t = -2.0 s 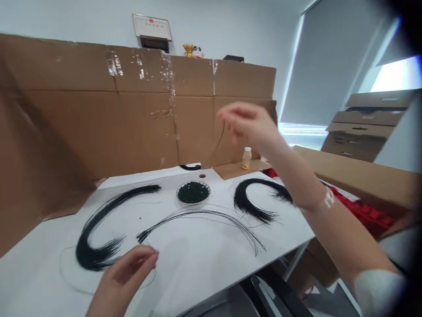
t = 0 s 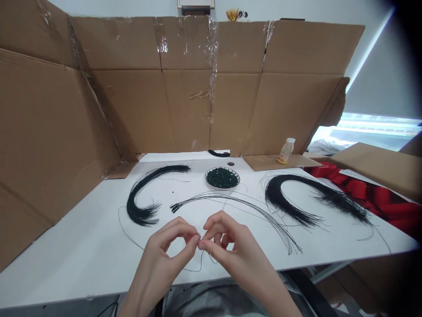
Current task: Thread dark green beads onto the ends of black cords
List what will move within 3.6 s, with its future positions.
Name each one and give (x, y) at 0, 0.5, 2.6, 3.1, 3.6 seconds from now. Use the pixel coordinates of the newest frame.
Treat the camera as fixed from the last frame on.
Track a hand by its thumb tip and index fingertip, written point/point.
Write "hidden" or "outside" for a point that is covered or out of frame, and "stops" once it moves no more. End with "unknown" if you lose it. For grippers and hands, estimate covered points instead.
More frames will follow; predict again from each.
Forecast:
single black cord: (194, 270) (192, 273) hidden (247, 229) (246, 213)
right hand: (195, 242)/(203, 234) (195, 242)/(203, 248) unknown

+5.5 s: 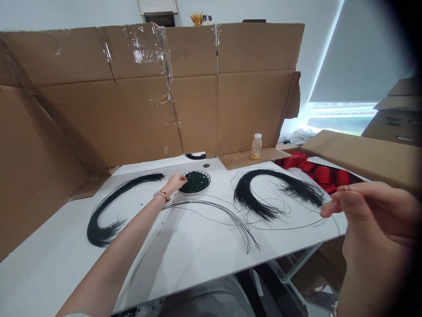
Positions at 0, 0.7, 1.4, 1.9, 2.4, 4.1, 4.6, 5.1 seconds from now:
single black cord: hidden (255, 239) hidden hidden (256, 239) (236, 222) (207, 226) (182, 222)
dark green bead: (123, 203) (123, 203) (123, 203) (144, 221) (163, 236) (166, 246) stops
left hand: (191, 182)/(189, 179) (163, 247)/(168, 255) (154, 236)/(161, 234) (145, 205)/(143, 201) (165, 234)/(166, 236) unknown

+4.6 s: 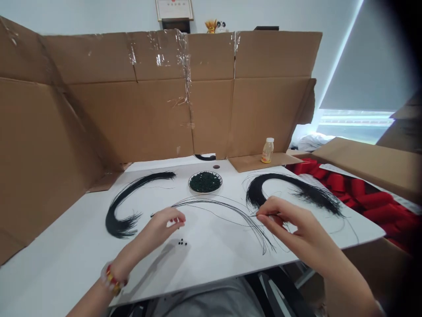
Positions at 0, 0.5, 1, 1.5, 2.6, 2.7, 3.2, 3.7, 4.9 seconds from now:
single black cord: (231, 221) (204, 216) (207, 216) (234, 223) (221, 224) (220, 224) (220, 224) (232, 238) (230, 224)
dark green bead: hidden hidden hidden hidden (164, 241) (164, 241) (164, 241) (176, 242) (186, 247)
left hand: (183, 220)/(183, 223) (164, 237)/(169, 238) (190, 200)/(189, 200) (211, 179)/(210, 176) (161, 241)/(166, 242) (161, 241)/(166, 242) (162, 240)/(166, 245) (171, 241)/(177, 243) (180, 252)/(187, 251)
right hand: (259, 213)/(260, 221) (211, 224)/(214, 234) (224, 223)/(228, 234) (263, 243)/(267, 254) (219, 248)/(224, 263) (216, 248)/(221, 263) (209, 250)/(214, 264) (191, 249)/(187, 240) (193, 250)/(190, 253)

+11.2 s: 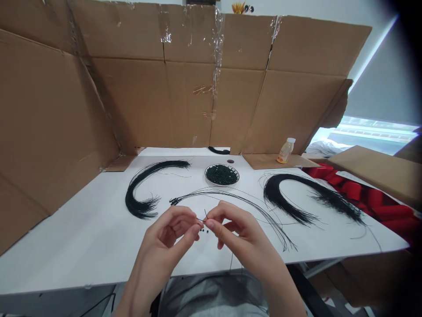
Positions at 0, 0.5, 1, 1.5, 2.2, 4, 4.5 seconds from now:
single black cord: (231, 260) (216, 253) (215, 259) (205, 259) (223, 243) (234, 272) (252, 270)
left hand: (199, 222)/(197, 222) (189, 214)/(190, 221) (192, 217)/(192, 222) (194, 220)/(195, 224) (200, 224)/(201, 225) (197, 224)/(202, 230) unknown
right hand: (204, 222)/(204, 232) (207, 209)/(204, 216) (202, 220)/(200, 223) (197, 225)/(198, 232) (205, 228)/(205, 237) (206, 225)/(207, 237) (223, 209)/(226, 223)

